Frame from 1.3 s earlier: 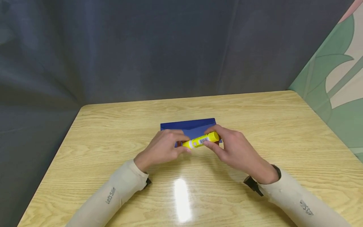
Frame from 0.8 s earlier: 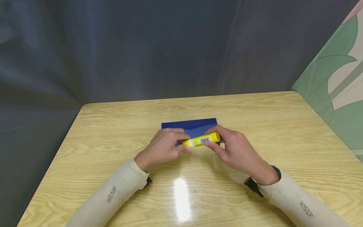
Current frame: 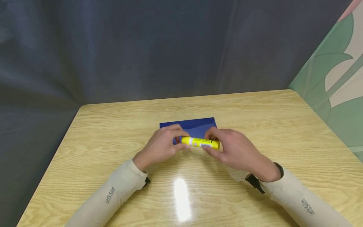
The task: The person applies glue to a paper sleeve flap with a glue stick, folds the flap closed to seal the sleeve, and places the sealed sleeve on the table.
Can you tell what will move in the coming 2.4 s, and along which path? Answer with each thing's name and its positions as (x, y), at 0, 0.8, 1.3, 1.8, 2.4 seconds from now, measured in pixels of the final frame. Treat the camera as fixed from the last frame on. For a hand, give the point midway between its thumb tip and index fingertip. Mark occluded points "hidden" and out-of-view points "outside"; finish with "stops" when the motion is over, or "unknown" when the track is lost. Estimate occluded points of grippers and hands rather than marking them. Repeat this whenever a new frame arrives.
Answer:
yellow glue stick: (201, 143) (201, 144) (203, 142) (219, 128) (229, 126)
left hand: (193, 144) (194, 141) (194, 137) (182, 131) (177, 132)
right hand: (210, 145) (208, 149) (210, 145) (223, 130) (233, 130)

